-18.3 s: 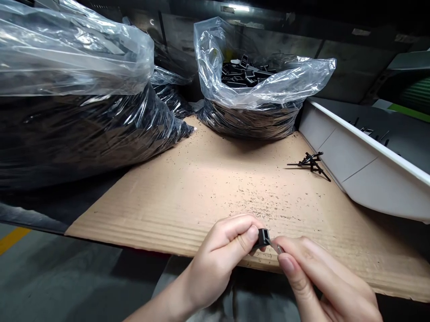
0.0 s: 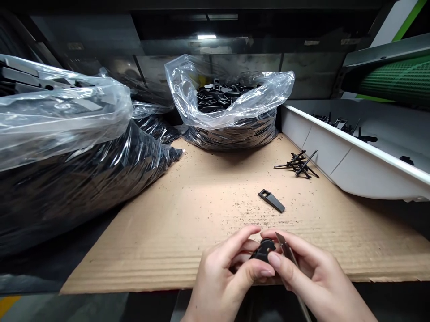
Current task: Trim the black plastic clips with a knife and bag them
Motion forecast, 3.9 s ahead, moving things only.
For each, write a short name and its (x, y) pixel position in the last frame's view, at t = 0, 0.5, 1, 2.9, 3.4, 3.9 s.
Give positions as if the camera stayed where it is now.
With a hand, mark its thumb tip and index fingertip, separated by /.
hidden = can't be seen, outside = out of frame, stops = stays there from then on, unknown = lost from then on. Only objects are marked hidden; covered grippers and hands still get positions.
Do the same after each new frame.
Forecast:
small metal trimming knife: (290, 261) (294, 260) (298, 259) hidden (266, 239) (264, 242)
notched black plastic clip: (263, 251) (259, 249) (271, 261) hidden hidden hidden
flat black plastic clip with square hole: (271, 200) (271, 200) (271, 200) hidden (251, 239) (251, 239)
left hand: (269, 265)/(266, 232) (266, 267)/(264, 235) (273, 282)/(274, 256) unknown

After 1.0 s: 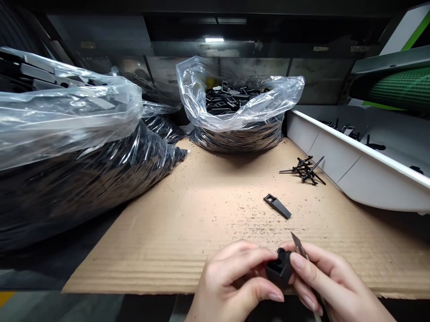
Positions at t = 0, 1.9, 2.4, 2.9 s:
small metal trimming knife: (308, 268) hidden (272, 245) (270, 248)
flat black plastic clip with square hole: (277, 207) hidden (258, 244) (258, 244)

